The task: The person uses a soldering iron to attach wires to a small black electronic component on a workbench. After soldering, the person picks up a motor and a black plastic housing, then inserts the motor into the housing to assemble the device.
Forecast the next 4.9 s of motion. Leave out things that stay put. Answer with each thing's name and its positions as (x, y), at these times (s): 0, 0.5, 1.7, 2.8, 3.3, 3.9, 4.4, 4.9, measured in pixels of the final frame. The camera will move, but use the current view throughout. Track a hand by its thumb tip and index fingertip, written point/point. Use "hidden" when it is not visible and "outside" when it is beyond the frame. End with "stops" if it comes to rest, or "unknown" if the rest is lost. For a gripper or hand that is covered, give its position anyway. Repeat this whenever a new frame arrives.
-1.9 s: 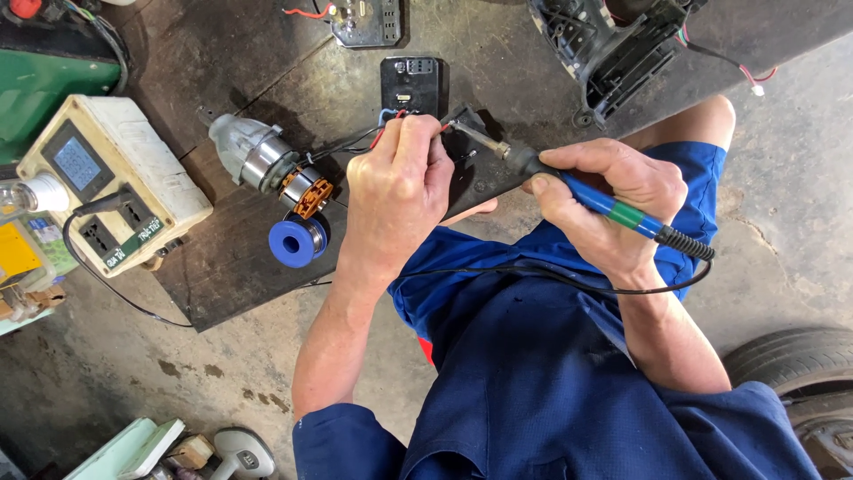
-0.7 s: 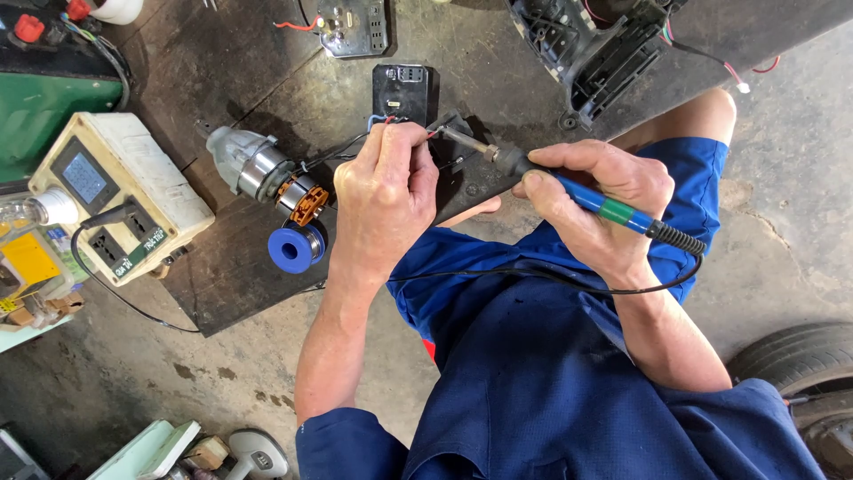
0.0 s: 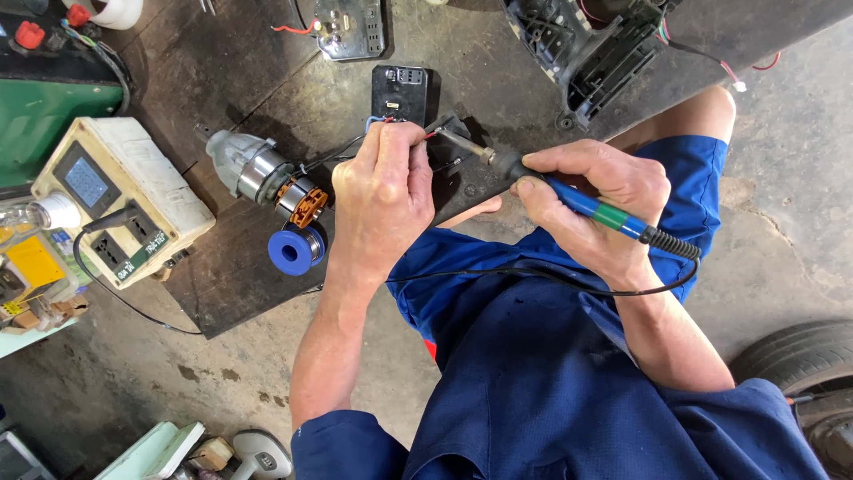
blue soldering iron: (573, 199) (568, 204) (565, 209) (569, 205) (568, 210) (561, 212) (600, 222) (669, 195)
right hand: (525, 176)/(530, 162) (514, 181)/(522, 169) (512, 184)/(522, 174) (517, 179)/(528, 171) (515, 183)/(530, 176) (512, 188)/(524, 178) (563, 205)/(576, 189) (696, 212)/(689, 202)

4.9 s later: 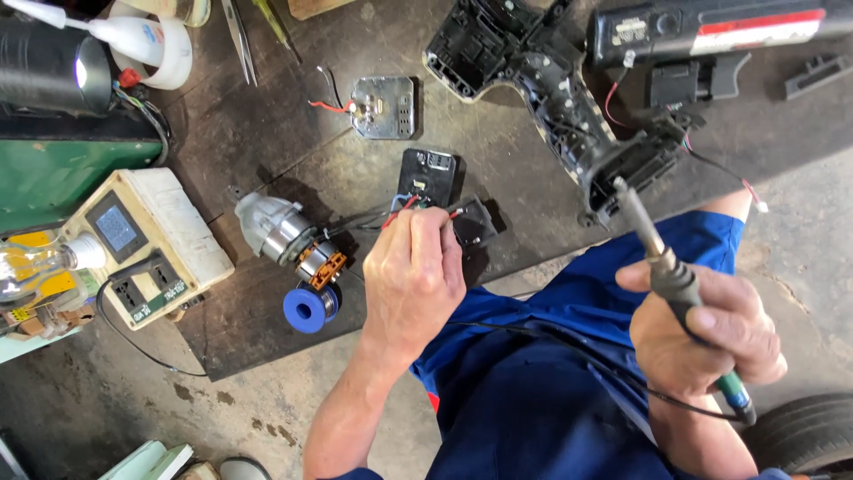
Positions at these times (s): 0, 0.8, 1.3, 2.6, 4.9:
blue soldering iron: (686, 301) (695, 309) (700, 316) (703, 337) hidden
black control module with wires: (426, 180) (428, 179) (428, 179) (421, 164) (426, 155)
left hand: (440, 219)/(443, 229) (437, 216)/(444, 227) (437, 216)/(443, 226) (436, 206)/(437, 212) (63, 359)/(57, 346)
right hand: (714, 321)/(708, 313) (737, 367)/(717, 332) (740, 367)/(723, 339) (724, 454)/(729, 362) unknown

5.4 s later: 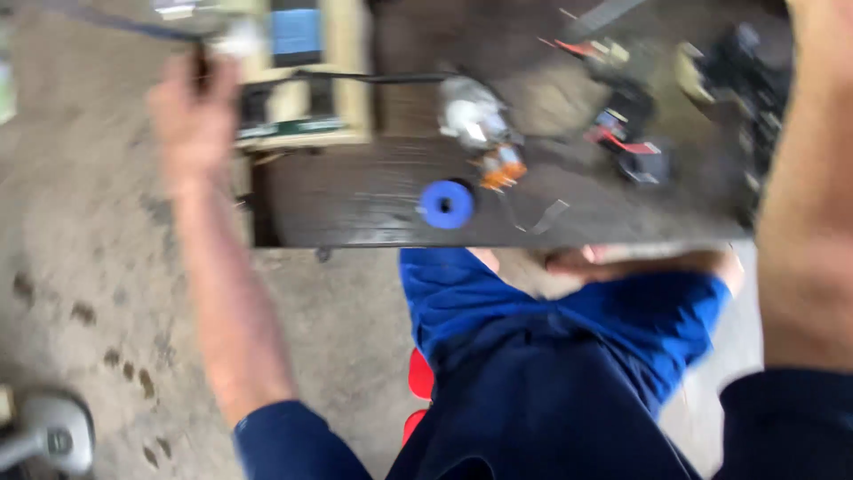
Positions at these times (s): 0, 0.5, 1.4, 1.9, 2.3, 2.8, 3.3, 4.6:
blue solder spool: (446, 204) (446, 204) (484, 304) (503, 329) (570, 321) (562, 306) (603, 313) hidden
left hand: (227, 58)/(223, 56) (212, 69)/(192, 61) (493, 305)/(508, 283) (520, 353)/(517, 315) (584, 352)/(556, 302) (568, 333)/(555, 301) (608, 323)/(620, 287) (436, 174)/(427, 162)

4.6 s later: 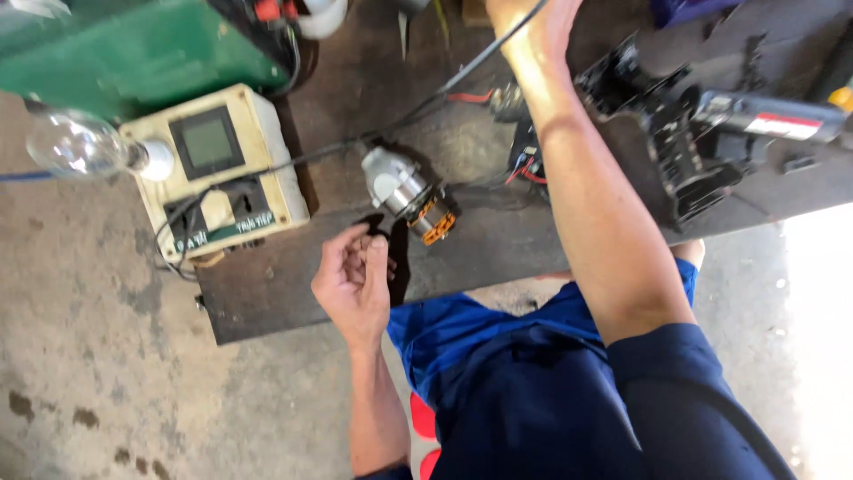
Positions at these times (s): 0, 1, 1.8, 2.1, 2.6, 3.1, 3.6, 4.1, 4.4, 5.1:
silver motor with orange end: (407, 195) (401, 194) (369, 216) (363, 217) (359, 216) (360, 217) (362, 217) (368, 221) (370, 219) (336, 204)
black plastic tool housing: (670, 140) (670, 140) (651, 150) (597, 121) stops
black control module with wires: (525, 153) (525, 153) (492, 214) (489, 221) stops
black battery connector plate: (575, 192) (575, 192) (532, 252) (525, 258) stops
left hand: (378, 242)/(367, 231) (437, 193)/(379, 176) (392, 230)/(355, 189) (386, 234)/(350, 187) (379, 226)/(344, 186) (379, 229)/(343, 189) (386, 231)/(344, 186) (388, 237)/(348, 186) (389, 235)/(349, 184) (351, 226)/(324, 174)
right hand: (486, 16)/outside (645, 313)/(648, 317) (658, 198)/(716, 175) (611, 221)/(604, 212) (592, 232)/(582, 219) (608, 273)/(594, 254) (614, 269)/(609, 265) outside/(581, 21) (548, 29)/(552, 36) (509, 119)/(524, 88)

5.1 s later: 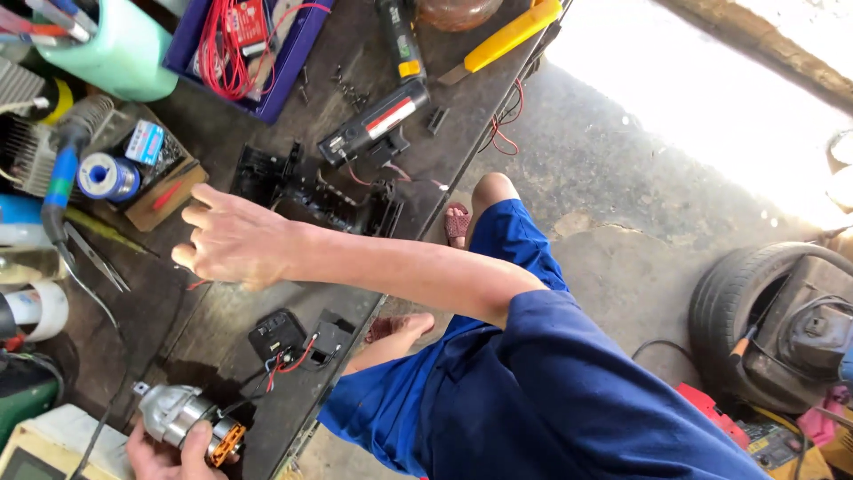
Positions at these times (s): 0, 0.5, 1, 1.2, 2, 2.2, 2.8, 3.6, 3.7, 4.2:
silver motor with orange end: (187, 420) (182, 423) (190, 411) (190, 425) (181, 465) (193, 471) (224, 434) (198, 290) (199, 293) (216, 288)
black plastic tool housing: (320, 200) (320, 200) (320, 200) (320, 200) (299, 294) (302, 303) stops
black control module with wires: (277, 337) (277, 337) (277, 337) (277, 337) (290, 398) (293, 409) (359, 424) (363, 284) (364, 286) (356, 294)
black battery connector plate: (329, 339) (329, 339) (329, 339) (329, 339) (314, 436) (327, 433) (338, 476) (375, 333) stops
left hand: (205, 429)/(152, 413) (196, 427)/(144, 416) (205, 420)/(149, 406) (203, 429)/(158, 417) outside/(149, 453) outside/(161, 457) (244, 469)/(179, 398) (231, 297)/(172, 264) (231, 300)/(174, 265) (240, 313)/(199, 261)

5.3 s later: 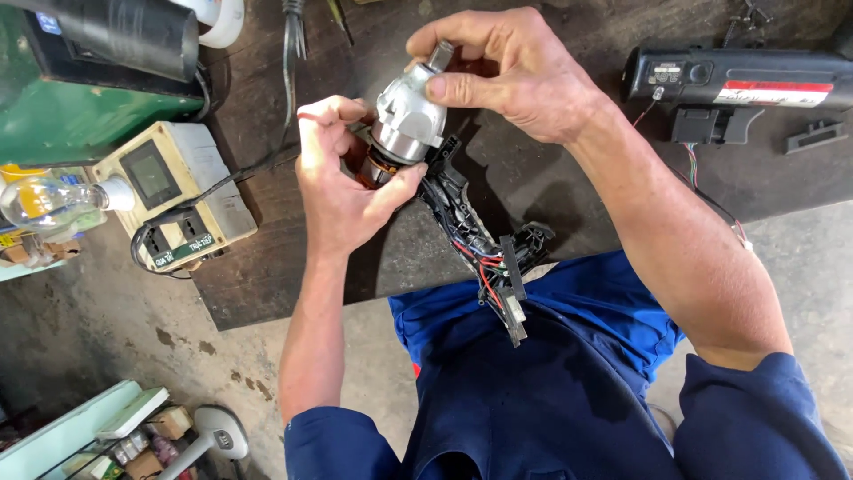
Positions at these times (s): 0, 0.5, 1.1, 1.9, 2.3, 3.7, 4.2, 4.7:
silver motor with orange end: (405, 129) (405, 129) (400, 139) (404, 144) (403, 147) (413, 143) stops
black plastic tool housing: (457, 213) (457, 213) (457, 209) (467, 209) (467, 210) (430, 222) stops
black control module with wires: (512, 267) (515, 264) (515, 268) (515, 270) (515, 270) (453, 304) stops
black battery connector plate: (513, 320) (508, 318) (499, 318) (495, 318) (494, 318) (421, 329) (421, 329) (414, 328)
left hand: (418, 166)/(361, 117) (425, 170)/(362, 138) (398, 201)/(353, 171) (393, 204)/(356, 174) (392, 205)/(354, 176) (385, 185)/(362, 139) (385, 188)/(368, 134) (382, 186)/(370, 133)
right hand: (427, 94)/(412, 53) (423, 97)/(417, 58) (424, 110)/(420, 66) (430, 132)/(420, 73) (431, 138)/(422, 78) (456, 172)/(422, 98) (458, 169)/(427, 100) (456, 161)/(428, 102)

